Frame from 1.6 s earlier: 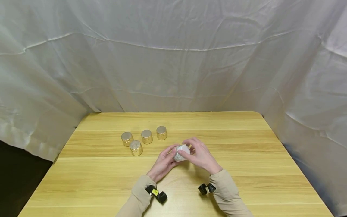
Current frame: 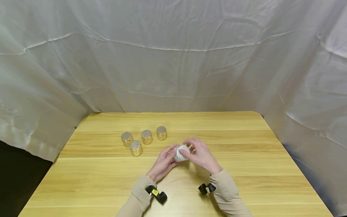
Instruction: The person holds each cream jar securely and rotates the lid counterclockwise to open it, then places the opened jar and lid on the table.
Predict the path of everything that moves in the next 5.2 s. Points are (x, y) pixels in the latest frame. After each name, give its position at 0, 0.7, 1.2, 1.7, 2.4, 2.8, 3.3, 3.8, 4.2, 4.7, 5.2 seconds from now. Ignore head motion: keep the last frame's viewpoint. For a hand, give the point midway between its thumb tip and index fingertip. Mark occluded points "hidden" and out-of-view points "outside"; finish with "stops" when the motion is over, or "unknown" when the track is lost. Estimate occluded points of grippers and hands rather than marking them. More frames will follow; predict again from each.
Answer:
white jar lid: (184, 152) (184, 152) (183, 152) (184, 152) (184, 152) (184, 152) (184, 152) (184, 152) (188, 149) (196, 143) (207, 141)
right hand: (182, 148) (182, 147) (181, 150) (181, 150) (181, 149) (181, 148) (181, 149) (181, 150) (186, 149) (195, 144) (207, 140)

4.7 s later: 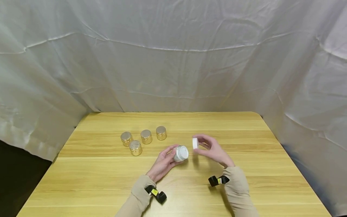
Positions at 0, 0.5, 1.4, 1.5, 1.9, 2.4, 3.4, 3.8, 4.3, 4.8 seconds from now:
frosted white cream jar: (181, 154) (181, 154) (182, 154) (181, 154) (182, 155) (181, 155) (193, 145) (201, 141) (203, 140) (204, 140)
white jar lid: (195, 143) (206, 141) (218, 141) stops
left hand: (179, 148) (180, 149) (180, 150) (180, 150) (180, 151) (182, 154) (197, 145) (205, 141) (207, 140) (208, 141)
right hand: (194, 144) (206, 140) (219, 141) (219, 141) (219, 140) (220, 140) (224, 136) (225, 136) stops

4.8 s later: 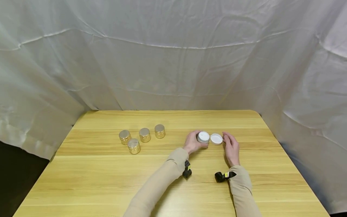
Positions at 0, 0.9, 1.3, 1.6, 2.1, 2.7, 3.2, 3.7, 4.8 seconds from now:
gold cream jar with lid: (159, 131) (159, 131) (159, 131) (159, 131) (159, 131) (160, 131) (159, 130) (162, 132) (166, 137)
left hand: (207, 139) (189, 133) (169, 134) (165, 134) (161, 134) (158, 131) (158, 130) (162, 130) (169, 138)
right hand: (226, 134) (226, 133) (225, 133) (226, 133) (226, 134) (226, 134) (226, 134) (226, 134) (220, 125)

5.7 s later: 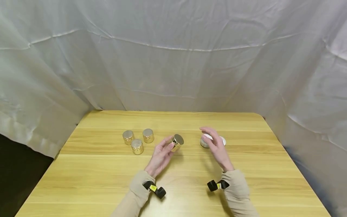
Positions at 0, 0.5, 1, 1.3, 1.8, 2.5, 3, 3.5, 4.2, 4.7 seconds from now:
gold cream jar with lid: (176, 142) (179, 147) (181, 150) stops
left hand: (175, 141) (178, 142) (179, 145) stops
right hand: (202, 133) (188, 140) (181, 147) stops

